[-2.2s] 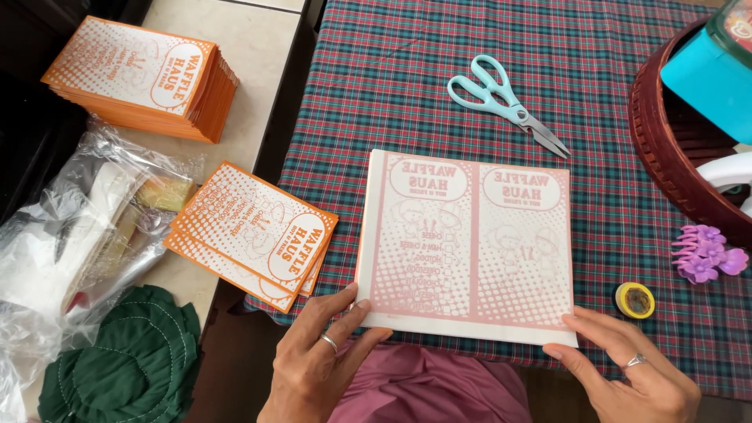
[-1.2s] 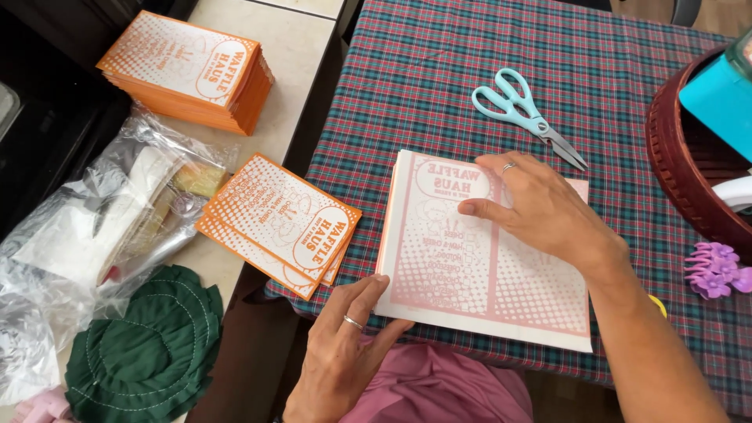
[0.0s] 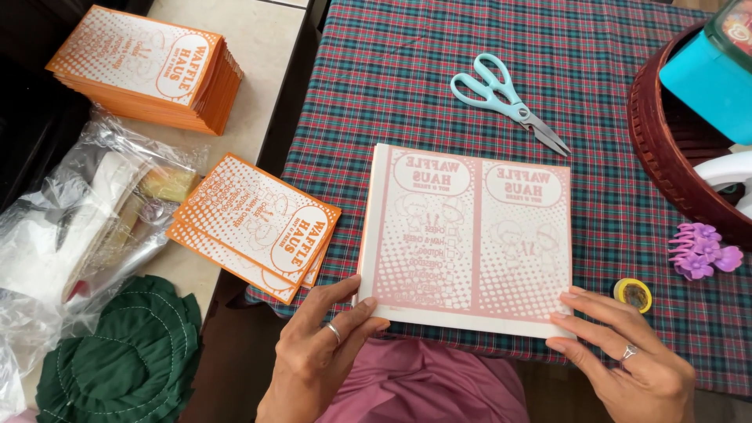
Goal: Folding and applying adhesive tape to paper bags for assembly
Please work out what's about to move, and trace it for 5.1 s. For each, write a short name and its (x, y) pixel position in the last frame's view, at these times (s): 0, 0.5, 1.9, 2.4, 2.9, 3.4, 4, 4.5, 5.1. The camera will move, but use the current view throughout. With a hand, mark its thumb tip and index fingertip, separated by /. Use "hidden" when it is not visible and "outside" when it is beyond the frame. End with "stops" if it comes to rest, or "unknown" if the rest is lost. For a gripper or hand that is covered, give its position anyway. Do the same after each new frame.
left hand: (382, 322)/(370, 303) (416, 329)/(390, 305) (451, 315)/(430, 307) (431, 296)/(429, 300) (439, 325)/(427, 303) (438, 324)/(428, 305) (436, 313)/(427, 306) (446, 311)/(429, 308) (413, 301)/(429, 306)
right hand: (550, 340)/(558, 316) (560, 333)/(557, 315) (559, 318)/(559, 308) (572, 316)/(605, 276) (528, 336)/(537, 308) (538, 328)/(538, 306) (531, 330)/(538, 309) (542, 314)/(541, 304) (630, 243)/(569, 251)

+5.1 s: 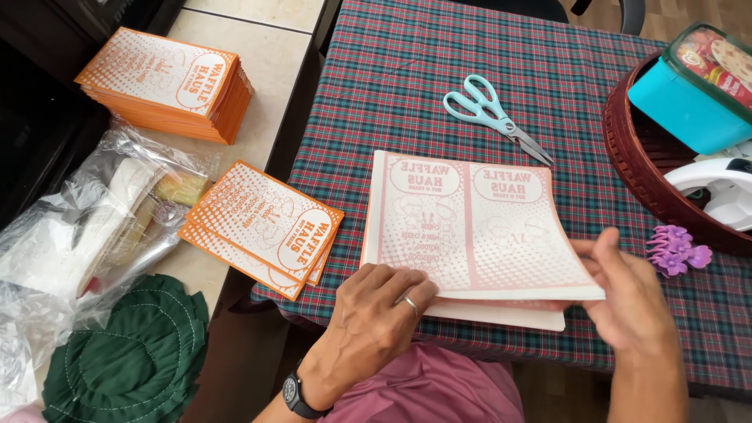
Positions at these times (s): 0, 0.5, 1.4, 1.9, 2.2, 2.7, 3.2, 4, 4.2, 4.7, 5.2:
printed Waffle Haus paper sheet: (468, 228) (500, 203) (523, 218) (508, 205) (493, 203) (484, 211) (472, 229) stops
left hand: (414, 286)/(429, 289) (409, 216)/(367, 178) (442, 229)/(432, 225) (433, 221)/(419, 230) (434, 235)/(359, 172) (439, 292)/(449, 280) (445, 299)/(450, 292) (386, 294)/(379, 285) (382, 295)/(379, 279) (388, 291)/(378, 287) (386, 280)/(375, 283)
right hand: (608, 237)/(555, 249) (578, 255)/(606, 232) (548, 254)/(603, 222) (554, 258)/(570, 267) (546, 264)/(557, 241) (550, 266)/(555, 241) (481, 305)/(485, 296) (474, 303)/(475, 297) (473, 305)/(473, 299) (475, 302)/(475, 293) (475, 293)/(478, 292)

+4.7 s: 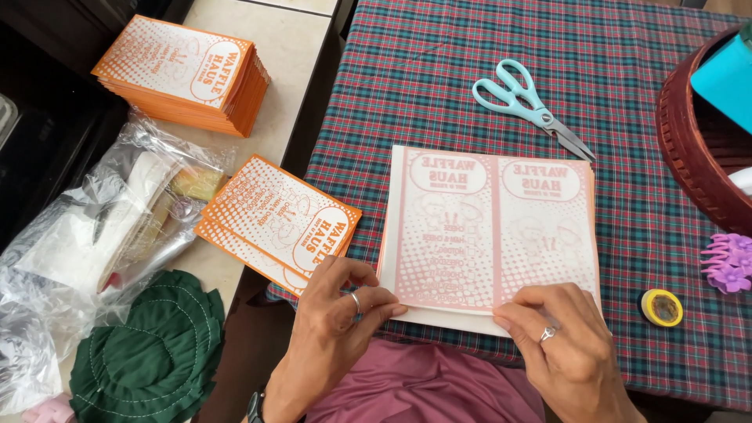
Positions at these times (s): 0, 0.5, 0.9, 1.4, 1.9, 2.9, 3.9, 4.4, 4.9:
left hand: (403, 303)/(392, 298) (402, 289)/(390, 291) (403, 289)/(387, 298) (402, 292)/(390, 297) (397, 291)/(376, 286) (440, 336)/(479, 303) (436, 323)/(512, 304) stops
right hand: (499, 316)/(498, 307) (498, 306)/(503, 304) (499, 309)/(501, 305) (500, 309)/(502, 304) (500, 309)/(502, 306) (518, 312)/(529, 308) (548, 313)/(556, 312) (567, 313)/(580, 300) (641, 316)/(668, 313)

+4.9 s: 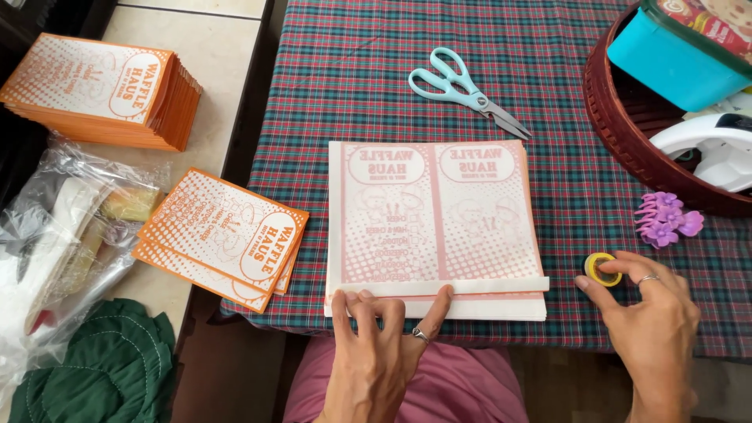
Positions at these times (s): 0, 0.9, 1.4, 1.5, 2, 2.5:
small round yellow cap: (603, 269) (499, 296) (509, 298) (482, 297) (434, 295) (397, 290)
left hand: (387, 316)/(451, 284) (399, 320)/(447, 285) (403, 322)/(447, 286) (404, 324)/(446, 285) (387, 332)/(403, 291) (421, 337)/(411, 292)
right hand: (585, 279)/(608, 273) (488, 314)/(491, 294) (491, 321)/(492, 294) (470, 320)/(473, 294) (423, 318)/(429, 277) (404, 312)/(415, 271)

